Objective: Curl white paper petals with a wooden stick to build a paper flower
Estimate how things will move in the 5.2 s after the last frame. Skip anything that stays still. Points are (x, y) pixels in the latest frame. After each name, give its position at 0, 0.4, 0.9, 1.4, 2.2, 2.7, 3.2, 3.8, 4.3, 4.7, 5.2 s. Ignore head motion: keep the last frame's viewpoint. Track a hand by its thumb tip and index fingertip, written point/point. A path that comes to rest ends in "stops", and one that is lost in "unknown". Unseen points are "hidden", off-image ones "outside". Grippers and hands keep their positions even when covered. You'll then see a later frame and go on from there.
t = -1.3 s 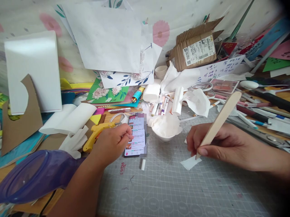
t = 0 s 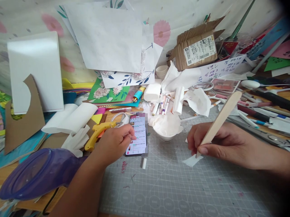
left hand: (128, 135)/(132, 140) (129, 132)/(130, 137) (126, 132)/(129, 137) (128, 130)/(131, 133) (124, 130)/(129, 133) (127, 136)/(131, 142) (127, 131)/(131, 135) (126, 131)/(130, 135) (128, 134)/(131, 139) (127, 131)/(131, 136) (125, 130)/(130, 134)

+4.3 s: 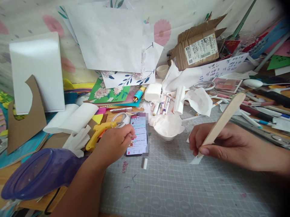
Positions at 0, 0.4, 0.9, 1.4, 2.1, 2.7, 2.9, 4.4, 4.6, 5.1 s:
flat wooden craft stick: (222, 124) (221, 123) (222, 124) (220, 123) (223, 120) (238, 118) (233, 122) (234, 124) (234, 124) (236, 124)
small white paper petal: (197, 160) (196, 159) (196, 159) (196, 159) (196, 158) (202, 161) (199, 166) (195, 162) stops
left hand: (129, 134)/(132, 139) (128, 131)/(132, 136) (126, 130)/(130, 134) (129, 132)/(133, 134) (123, 127)/(125, 131) (209, 173)/(193, 165) (194, 167)/(189, 166) (192, 154)/(184, 165) (190, 153)/(185, 164) (188, 154)/(184, 164)
right hand: (198, 150)/(200, 156) (198, 150)/(200, 157) (198, 151)/(201, 158) (196, 150)/(199, 157) (198, 146)/(202, 153) (205, 146)/(208, 153) (203, 150)/(206, 156) (205, 153)/(209, 159) (205, 153)/(208, 160) (206, 155)/(207, 159)

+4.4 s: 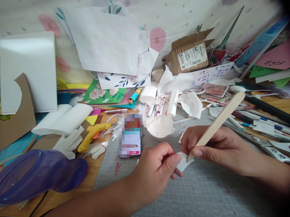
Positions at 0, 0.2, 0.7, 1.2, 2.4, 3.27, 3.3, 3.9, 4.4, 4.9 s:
left hand: (181, 154)/(174, 165) (179, 153)/(175, 163) (179, 155)/(175, 164) (181, 157)/(176, 166) (121, 128)/(124, 131) (120, 135)/(126, 137) (120, 134)/(126, 136) (121, 128)/(126, 133) (120, 128)/(124, 132) (121, 133)/(125, 137)
right hand: (192, 152)/(195, 157) (191, 152)/(194, 158) (192, 154)/(193, 157) (190, 153)/(192, 158) (189, 146)/(191, 153) (189, 147)/(191, 153) (189, 147)/(191, 154) (188, 146)/(190, 151) (188, 145)/(191, 153) (187, 148)/(189, 155)

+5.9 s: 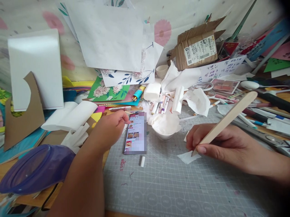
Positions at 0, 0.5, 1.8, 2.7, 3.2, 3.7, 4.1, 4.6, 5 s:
left hand: (122, 120)/(126, 124) (125, 129)/(130, 135) (125, 125)/(130, 130) (125, 128)/(130, 132) (126, 125)/(131, 130) (125, 122)/(129, 126) (125, 126)/(129, 131) (125, 129)/(131, 134) (126, 127)/(131, 132)

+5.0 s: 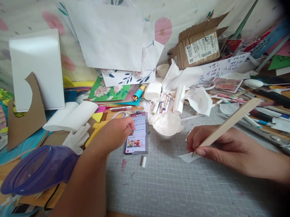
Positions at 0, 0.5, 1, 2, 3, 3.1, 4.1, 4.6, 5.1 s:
flat wooden craft stick: (227, 125) (226, 126) (226, 127) (224, 128) (241, 123) (234, 126) (231, 125) stops
small white paper petal: (189, 157) (189, 157) (188, 157) (187, 156) (189, 161) (189, 164) (189, 156) stops
left hand: (126, 127)/(132, 132) (127, 126)/(132, 130) (126, 129)/(132, 134) (127, 133)/(133, 138) (202, 186)/(184, 160) (206, 190)/(186, 165) (134, 124)/(129, 127) (133, 135)/(129, 134) (132, 126)/(128, 128)
right hand: (196, 150)/(195, 155) (196, 151)/(196, 157) (194, 150)/(195, 156) (194, 153)/(196, 157) (198, 153)/(200, 158) (197, 157)/(199, 162) (195, 149)/(195, 155) stops

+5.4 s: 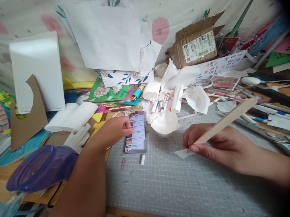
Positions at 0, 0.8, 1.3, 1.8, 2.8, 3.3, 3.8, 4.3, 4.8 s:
flat wooden craft stick: (221, 124) (221, 124) (220, 126) (220, 127) (219, 127) (220, 128) (219, 129) stops
left hand: (132, 131)/(125, 132) (131, 125)/(125, 128) (134, 134)/(128, 133) (133, 130)/(127, 131) (133, 133)/(128, 132) (134, 131)/(128, 132) (132, 128)/(127, 131) (134, 134)/(127, 134) (132, 127)/(125, 130)

